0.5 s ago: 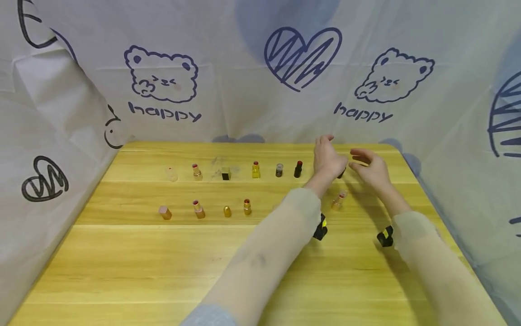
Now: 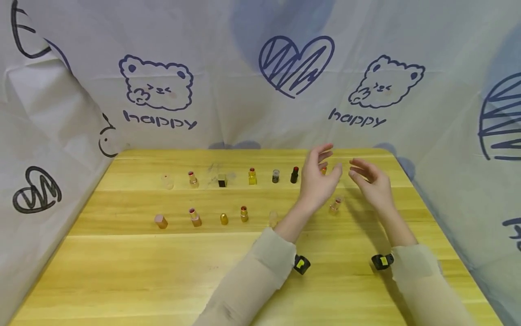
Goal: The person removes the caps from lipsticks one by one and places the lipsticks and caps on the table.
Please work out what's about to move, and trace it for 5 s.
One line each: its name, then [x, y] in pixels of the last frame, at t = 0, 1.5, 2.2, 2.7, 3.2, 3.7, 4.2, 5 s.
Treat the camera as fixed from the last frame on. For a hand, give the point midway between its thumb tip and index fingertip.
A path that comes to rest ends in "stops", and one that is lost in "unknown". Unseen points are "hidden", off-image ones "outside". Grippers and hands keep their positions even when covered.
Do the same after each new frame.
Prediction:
rose gold lipstick: [335, 207] [336, 199] [341, 193] stops
clear lipstick cap: [338, 200] [342, 192] [348, 184] [351, 183] [350, 183] [349, 183] [349, 180] [354, 179]
left hand: [330, 154] [330, 188] [338, 186] [338, 189] [337, 191] [336, 193] [336, 190] [335, 194]
right hand: [345, 165] [336, 185] [345, 174] [344, 174] [343, 174] [343, 176] [343, 175] [347, 171]

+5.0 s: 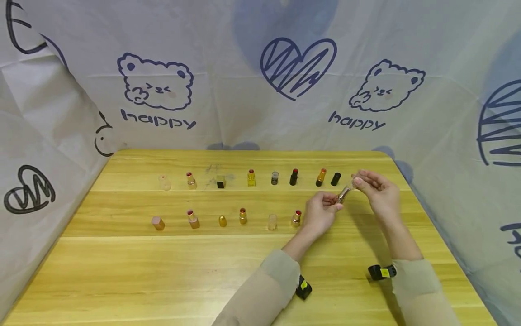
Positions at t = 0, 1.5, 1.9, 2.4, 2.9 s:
rose gold lipstick: [343, 195] [334, 205] [332, 208] stops
clear lipstick cap: [353, 182] [350, 197] [346, 208] [345, 211] [344, 212]
left hand: [335, 197] [328, 206] [326, 208] stops
right hand: [347, 175] [344, 189] [340, 199] [338, 204] [337, 204]

